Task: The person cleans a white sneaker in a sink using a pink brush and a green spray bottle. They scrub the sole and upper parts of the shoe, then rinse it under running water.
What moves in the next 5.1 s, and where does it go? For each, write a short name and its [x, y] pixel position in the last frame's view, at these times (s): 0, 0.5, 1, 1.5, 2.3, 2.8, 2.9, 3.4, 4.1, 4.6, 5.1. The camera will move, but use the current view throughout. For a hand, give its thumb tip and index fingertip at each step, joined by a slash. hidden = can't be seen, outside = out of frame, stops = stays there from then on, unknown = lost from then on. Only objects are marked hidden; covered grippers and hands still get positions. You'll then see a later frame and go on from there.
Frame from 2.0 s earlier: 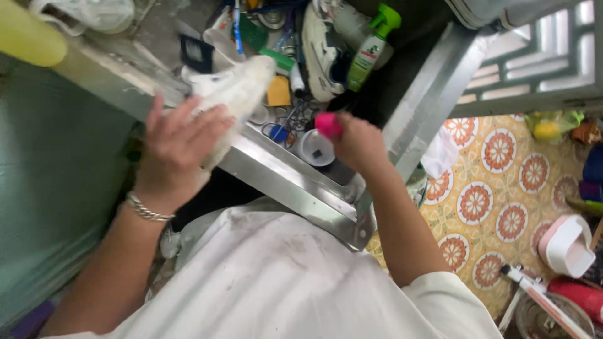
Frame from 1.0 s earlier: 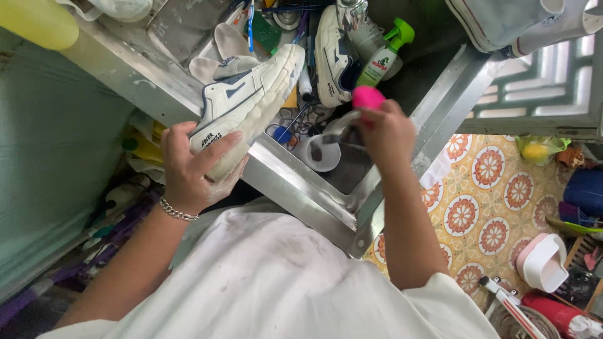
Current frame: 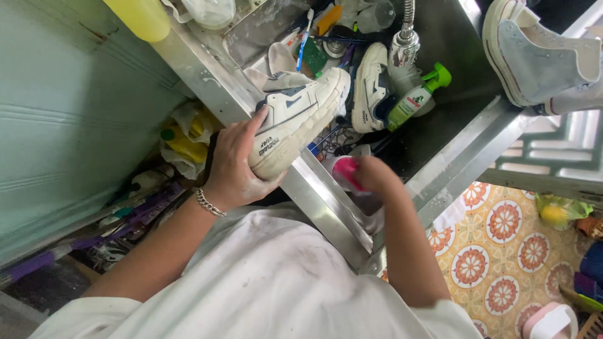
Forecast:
white sneaker with navy trim: [295, 118] [348, 168] [354, 161] [349, 168] [351, 161] [351, 167] [350, 163] [349, 163] [332, 179] [321, 179] [321, 178]
pink scrub brush: [349, 172] [381, 174] [344, 186] [395, 165] [355, 186] [402, 164] [375, 173] [380, 175] [391, 195] [373, 200] [408, 181]
left hand: [286, 168]/[268, 106] [319, 209]/[345, 163] [319, 201]/[340, 166] [317, 199]/[342, 162] [320, 197]/[344, 161] [322, 195]/[346, 162] [321, 195]/[345, 160] [318, 197]/[344, 162] [305, 197]/[364, 169] [336, 206]/[361, 176] [334, 210]/[360, 177]
right hand: [358, 175]/[357, 171] [368, 181]/[380, 165] [343, 189]/[350, 178] [378, 174]/[384, 160] [358, 189]/[362, 177] [385, 175]/[388, 165] [370, 181]/[376, 174] [371, 185]/[372, 174] [377, 207]/[383, 191] [368, 206]/[371, 195] [391, 189]/[394, 178]

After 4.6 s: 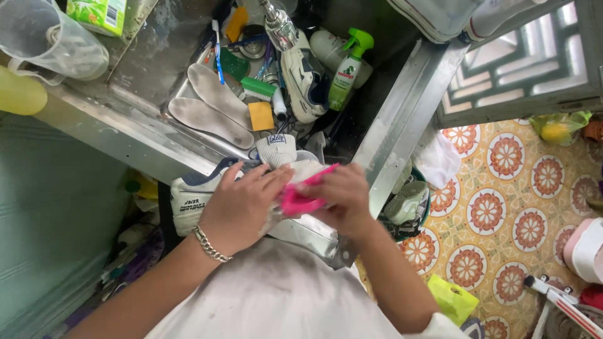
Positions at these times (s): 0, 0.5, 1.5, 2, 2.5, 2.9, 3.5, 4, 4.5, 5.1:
white sneaker with navy trim: [253, 188] [253, 187] [254, 187] [249, 184] [253, 186] [254, 185] [265, 178] [276, 170] [279, 170] [273, 162]
pink scrub brush: [305, 194] [336, 162] [340, 162] [300, 199] [341, 166] [327, 189] [359, 195] [344, 225] [361, 204] [344, 203]
left hand: [279, 210]/[291, 172] [280, 214]/[292, 173] [280, 214]/[293, 178] [270, 209]/[289, 176] [273, 213]/[288, 184] [284, 215]/[298, 190] [286, 208]/[308, 191] [322, 212]/[334, 189] [317, 209]/[322, 190] [311, 201]/[313, 188]
right hand: [301, 201]/[303, 189] [321, 176]/[324, 163] [323, 178]/[325, 160] [295, 214]/[294, 195] [322, 182]/[324, 165] [316, 206]/[320, 189] [360, 201]/[363, 177] [329, 245]/[336, 218] [342, 226]/[345, 201] [328, 224]/[326, 203]

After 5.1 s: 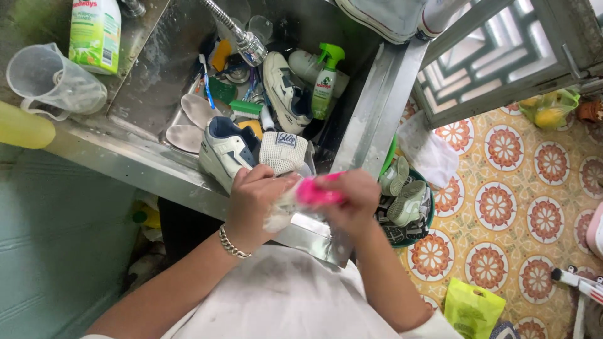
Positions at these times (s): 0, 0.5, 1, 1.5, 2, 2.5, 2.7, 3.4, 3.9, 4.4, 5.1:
white sneaker with navy trim: [256, 166] [259, 165] [268, 172] [274, 176] [271, 171] [268, 172] [268, 173] [256, 174] [240, 187] [218, 196] [213, 191]
pink scrub brush: [319, 190] [297, 211] [288, 190] [288, 212] [286, 212] [303, 188] [297, 199] [285, 185] [265, 198] [253, 188] [253, 182]
left hand: [296, 198]/[296, 185] [298, 211]/[290, 185] [264, 211]/[260, 193] [287, 210]/[276, 197] [283, 203]/[276, 203] [281, 204]/[275, 202] [282, 199]/[277, 202] [255, 218]/[250, 200] [235, 236]/[227, 212] [210, 249]/[206, 222] [205, 239]/[205, 217]
right hand: [306, 210]/[304, 193] [287, 223]/[290, 203] [278, 206]/[285, 185] [277, 225]/[281, 204] [283, 220]/[284, 199] [289, 209]/[291, 190] [292, 216]/[291, 199] [276, 201]/[279, 186] [262, 204]/[264, 199] [249, 196]/[251, 189] [250, 194]/[250, 181]

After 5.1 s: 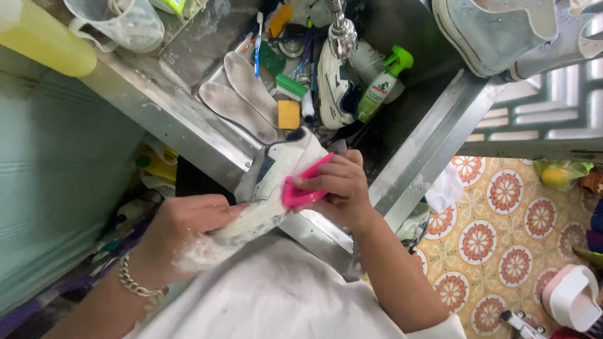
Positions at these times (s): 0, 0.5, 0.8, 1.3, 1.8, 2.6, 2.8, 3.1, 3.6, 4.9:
white sneaker with navy trim: [267, 188] [270, 185] [269, 183] [273, 187] [275, 190] [288, 190] [284, 196] [273, 193] [263, 184] [286, 185]
pink scrub brush: [305, 186] [343, 152] [340, 154] [309, 187] [315, 179] [318, 190] [316, 192] [319, 176] [323, 164] [383, 209]
left hand: [248, 237]/[253, 214] [246, 235]/[252, 213] [245, 237]/[251, 208] [250, 233]/[255, 213] [259, 230]/[254, 223] [273, 245]/[269, 233] [269, 246]/[266, 240] [244, 239]/[247, 228] [225, 224]/[231, 206] [333, 200]/[359, 167]
right hand: [300, 199]/[302, 184] [325, 166]/[333, 158] [325, 164]/[331, 160] [301, 194]/[304, 182] [309, 181]/[325, 169] [310, 203]/[315, 192] [303, 200]/[310, 193] [305, 186]/[314, 173] [314, 168]/[321, 156] [364, 226]/[372, 202]

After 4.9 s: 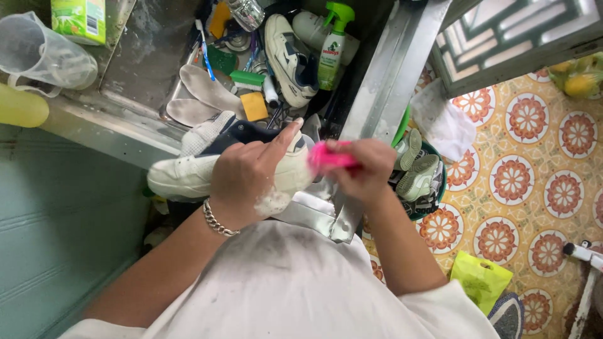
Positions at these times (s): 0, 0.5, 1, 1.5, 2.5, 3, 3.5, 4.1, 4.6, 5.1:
white sneaker with navy trim: [231, 162] [229, 167] [227, 166] [244, 170] [263, 142] [236, 158] [243, 162] [240, 147] [243, 138] [243, 139]
pink scrub brush: [330, 158] [311, 187] [315, 180] [336, 148] [294, 176] [267, 177] [276, 157] [264, 147] [254, 183] [249, 176]
left hand: [286, 165]/[295, 125] [295, 184]/[302, 127] [288, 180]/[297, 125] [283, 173]/[289, 131] [278, 173]/[256, 138] [243, 184]/[199, 163] [249, 203]/[224, 180] [257, 205]/[245, 172] [259, 207]/[247, 172] [260, 200]/[251, 177]
right hand: [313, 179]/[320, 155] [303, 196]/[303, 176] [311, 191]/[311, 168] [323, 153]/[335, 138] [287, 190]/[289, 166] [260, 190]/[268, 168] [260, 177]/[274, 162] [248, 166]/[256, 147] [245, 196]/[250, 176] [243, 185]/[246, 167]

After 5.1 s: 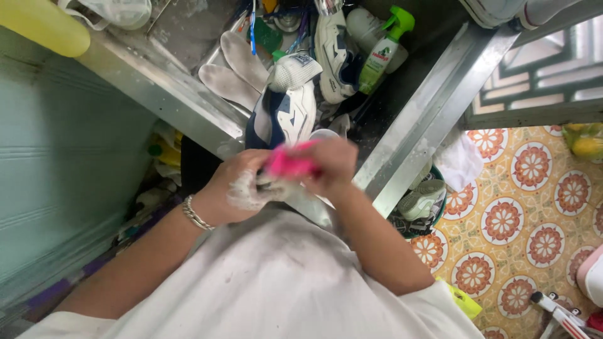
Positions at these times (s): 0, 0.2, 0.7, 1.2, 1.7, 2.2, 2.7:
white sneaker with navy trim: [287, 122] [283, 126] [289, 120] [287, 115] [284, 120] [283, 121] [269, 122]
pink scrub brush: [292, 162] [312, 130] [295, 150] [273, 180] [305, 141] [311, 146] [311, 106]
left hand: [291, 188]/[286, 162] [285, 188]/[280, 158] [284, 188]/[281, 158] [288, 193]/[283, 159] [288, 195]/[285, 154] [277, 197]/[280, 160] [246, 190]/[266, 162]
right hand: [286, 170]/[290, 152] [294, 149]/[305, 134] [289, 165]/[295, 150] [282, 162]/[292, 162] [294, 154]/[302, 141] [310, 152]/[311, 144] [316, 73]/[313, 82]

